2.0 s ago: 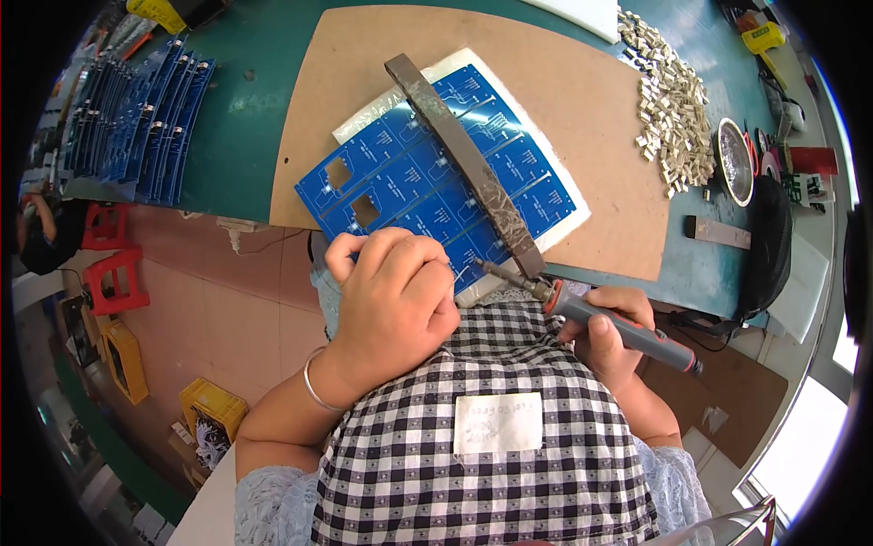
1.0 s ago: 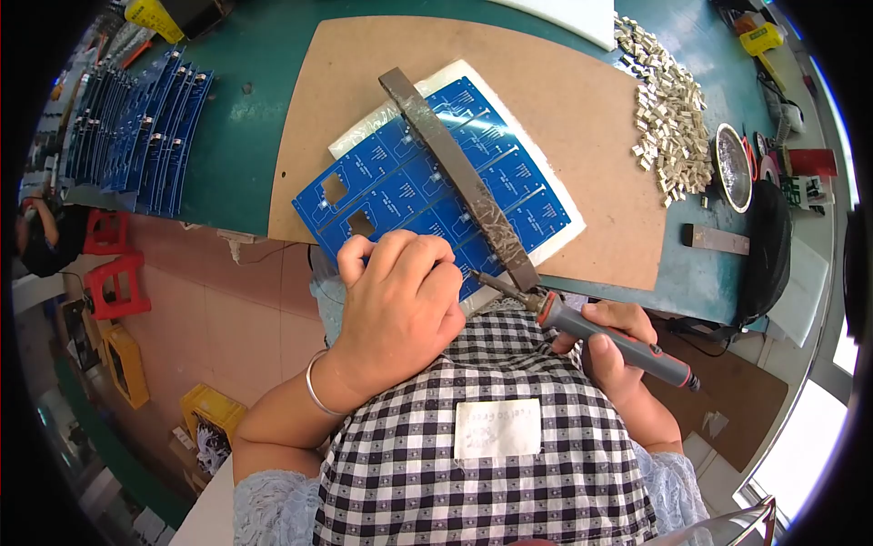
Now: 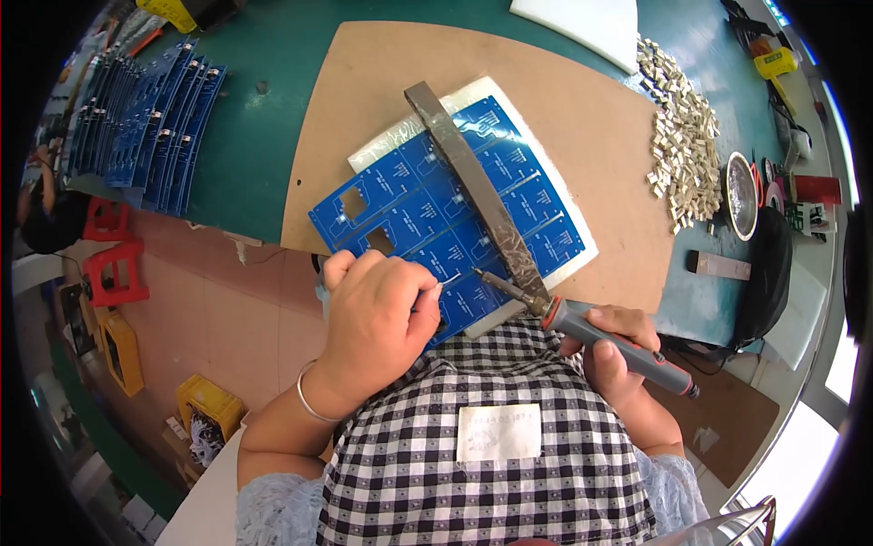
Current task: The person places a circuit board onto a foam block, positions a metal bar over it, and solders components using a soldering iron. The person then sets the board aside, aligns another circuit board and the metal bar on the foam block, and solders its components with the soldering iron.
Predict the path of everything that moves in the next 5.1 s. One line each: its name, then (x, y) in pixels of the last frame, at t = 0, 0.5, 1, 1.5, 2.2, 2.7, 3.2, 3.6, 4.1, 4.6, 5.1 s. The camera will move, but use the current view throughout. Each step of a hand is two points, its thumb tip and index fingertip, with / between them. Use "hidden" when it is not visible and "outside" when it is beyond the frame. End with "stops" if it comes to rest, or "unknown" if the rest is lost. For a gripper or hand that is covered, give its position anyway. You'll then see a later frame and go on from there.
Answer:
grey and orange soldering iron: (589, 332) (573, 329) (573, 327) (585, 332) (576, 315) (571, 306) (588, 316) (563, 301) (552, 289) (566, 299) (555, 291)
thin solder wire: (449, 280) (452, 282) (454, 282) (441, 266) (456, 262) (440, 254) (423, 245) (433, 244) (431, 237) (411, 236) (412, 241)
left hand: (430, 290)/(427, 292) (431, 289)/(432, 298) (430, 284)/(435, 294) (422, 266)/(426, 261) (433, 269)/(436, 280) (431, 252)/(435, 259) (407, 255)/(403, 254) (411, 256)/(411, 259) (411, 244)/(410, 251) (397, 243)/(393, 237) (394, 248)/(385, 236)
right hand: (594, 349)/(591, 313) (579, 345)/(575, 311) (580, 344)/(576, 310) (587, 346)/(581, 313) (583, 329)/(576, 297) (578, 321)/(574, 290) (589, 333)/(589, 300) (560, 315)/(564, 285) (548, 305)/(551, 278) (563, 315)/(566, 289) (561, 304)/(559, 275)

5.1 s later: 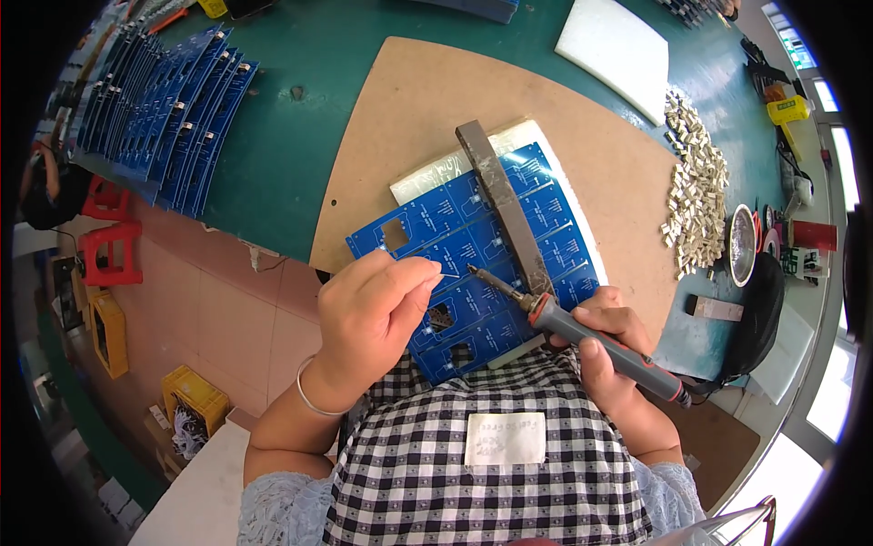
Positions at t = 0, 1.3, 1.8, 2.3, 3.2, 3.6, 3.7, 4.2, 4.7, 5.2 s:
grey and orange soldering iron: (576, 333) (584, 328) (577, 323) (574, 315) (570, 298) (563, 298) (563, 299) (557, 293) (576, 286) (563, 277)
thin solder wire: (449, 276) (461, 271) (462, 261) (464, 250) (446, 242) (446, 242) (446, 243) (448, 237) (449, 228) (431, 228)
left hand: (429, 280)/(424, 269) (438, 277)/(437, 286) (439, 269)/(437, 280) (440, 259)/(437, 269) (425, 259)/(429, 258) (427, 263)/(433, 260) (428, 260)/(432, 259) (433, 250)/(434, 247) (437, 243)/(431, 240) (443, 233)/(436, 228)
right hand: (581, 345)/(580, 318) (583, 340)/(590, 318) (576, 333)/(581, 311) (572, 327)/(579, 304) (566, 315)/(574, 287) (558, 313)/(564, 285) (557, 313)/(562, 284) (551, 311)/(560, 283) (569, 298)/(576, 272) (557, 293)/(563, 265)

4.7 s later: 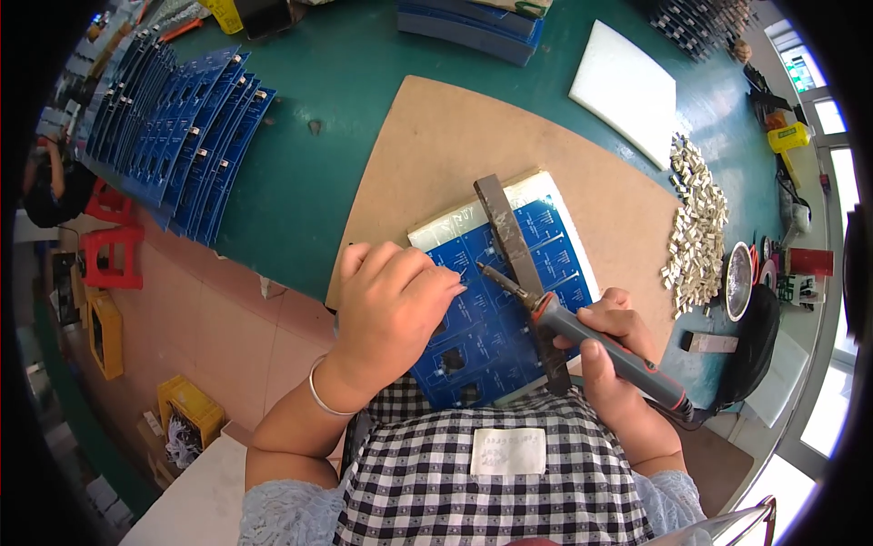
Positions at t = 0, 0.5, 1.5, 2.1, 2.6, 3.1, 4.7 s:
grey and orange soldering iron: (580, 334) (568, 326) (583, 336) (566, 344) (656, 292) (664, 285) (632, 273)
thin solder wire: (462, 274) (445, 275) (407, 278) (408, 267) (424, 262) (512, 234) (535, 220)
left hand: (450, 288)/(445, 286) (456, 279)/(450, 275) (404, 279)/(389, 278) (390, 276)/(385, 265) (401, 261)/(395, 264) (485, 238)/(488, 240) (514, 232)/(513, 236)
right hand: (573, 346)/(580, 321) (562, 341)/(568, 314) (579, 346)/(586, 323) (561, 356)/(568, 332) (653, 312)/(662, 287) (684, 298)/(671, 277) (639, 278)/(631, 261)

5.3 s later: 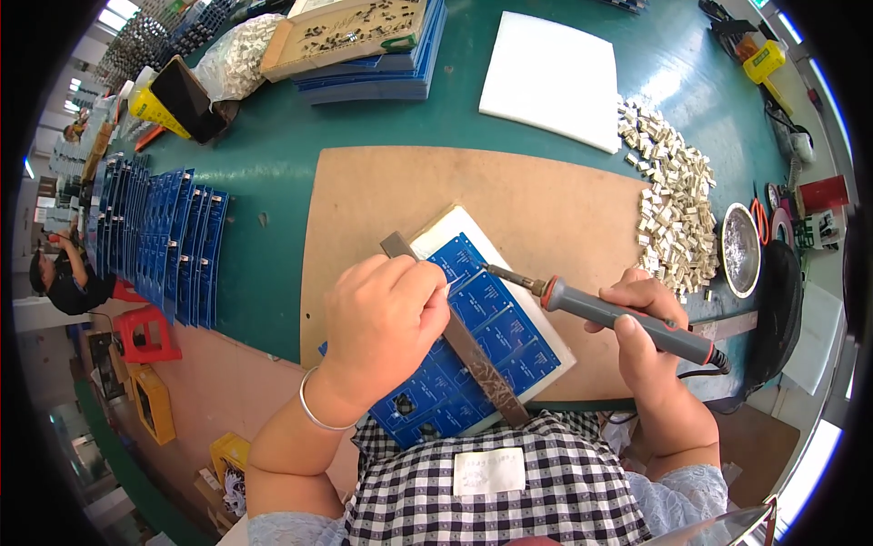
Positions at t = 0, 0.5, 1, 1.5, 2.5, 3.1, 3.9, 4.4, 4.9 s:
grey and orange soldering iron: (597, 308) (583, 319) (575, 314) (612, 325) (598, 339) (601, 339) (603, 358) stops
thin solder wire: (457, 280) (463, 282) (466, 288) (469, 294) (485, 293) (480, 289) (487, 317) (485, 308) (468, 312)
left hand: (436, 289)/(433, 292) (438, 291)/(439, 294) (448, 278)/(441, 282) (444, 312)/(440, 304) (464, 305)/(467, 303) (461, 299)/(462, 293) (457, 325)/(465, 328) (464, 315)/(467, 319) (460, 320)/(459, 312)
right hand: (610, 322)/(604, 301) (591, 333)/(590, 307) (583, 329)/(583, 305) (631, 339)/(623, 316) (605, 354)/(605, 327) (609, 351)/(609, 326) (613, 372)/(610, 347) stops

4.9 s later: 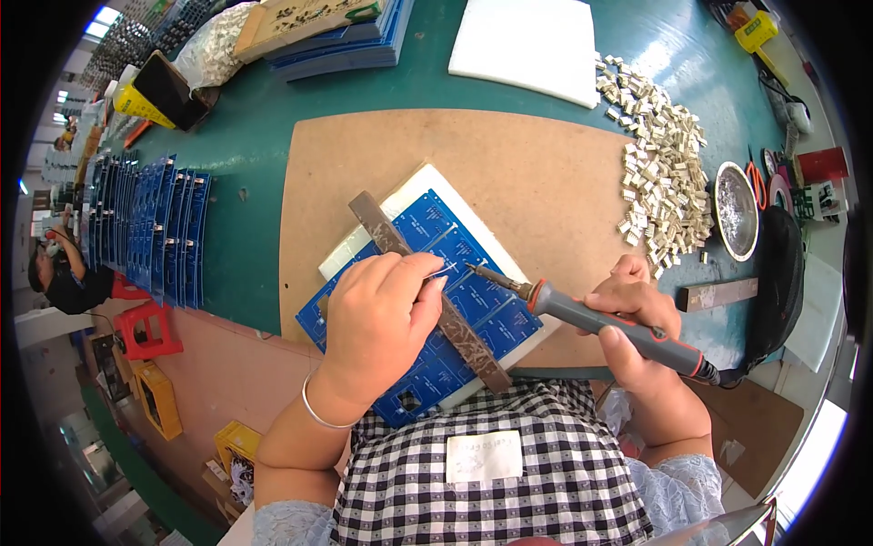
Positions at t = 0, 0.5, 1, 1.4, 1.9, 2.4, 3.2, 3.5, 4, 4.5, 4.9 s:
grey and orange soldering iron: (584, 317) (614, 341) (607, 338) (607, 338) (601, 328) (610, 338) (617, 350) (613, 352) (607, 349) (604, 342) (615, 352)
thin solder wire: (442, 272) (485, 296) (487, 291) (487, 289) (486, 281) (483, 292) (484, 303) (492, 308) (492, 309) (490, 303) (499, 309)
left hand: (435, 281)/(432, 271) (453, 301)/(460, 304) (459, 293)/(465, 296) (460, 291)/(464, 298) (464, 281)/(466, 288) (461, 297)/(461, 289) (467, 309)/(471, 306) (472, 313)/(475, 312) (474, 311)/(472, 319) (472, 305)/(466, 315) (481, 316)/(481, 313)
right hand: (594, 335)/(591, 304) (626, 359)/(623, 330) (620, 354)/(612, 326) (623, 354)/(616, 326) (613, 346)/(606, 318) (622, 352)/(616, 330) (634, 365)/(626, 342) (626, 365)/(619, 341) (620, 361)/(612, 338) (617, 355)/(607, 331) (629, 362)/(620, 342)

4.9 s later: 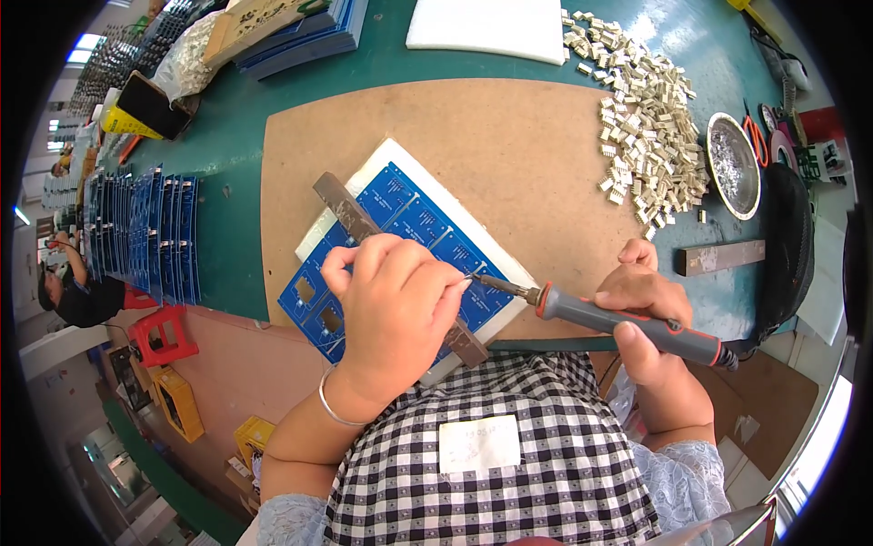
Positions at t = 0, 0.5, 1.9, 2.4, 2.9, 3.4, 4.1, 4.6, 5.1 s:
grey and orange soldering iron: (596, 318) (632, 225) (624, 330) (617, 334) (614, 331) (612, 323) (615, 322) (615, 324) (629, 327)
thin solder wire: (469, 277) (251, 374) (473, 304) (479, 307) (476, 302) (475, 294) hidden hidden hidden
left hand: (453, 286)/(448, 283) (247, 371)/(248, 374) (436, 322)/(438, 330) (446, 321)/(448, 326) (446, 316)/(446, 322) (444, 309)/(448, 312) (460, 331)/(462, 329) stops
right hand: (611, 328)/(602, 307) (669, 313)/(657, 221) (646, 353)/(625, 314) (637, 353)/(616, 318) (635, 346)/(612, 315) (632, 340)/(609, 308) (636, 336)/(612, 306) (634, 334)/(610, 308) (652, 337)/(625, 311)

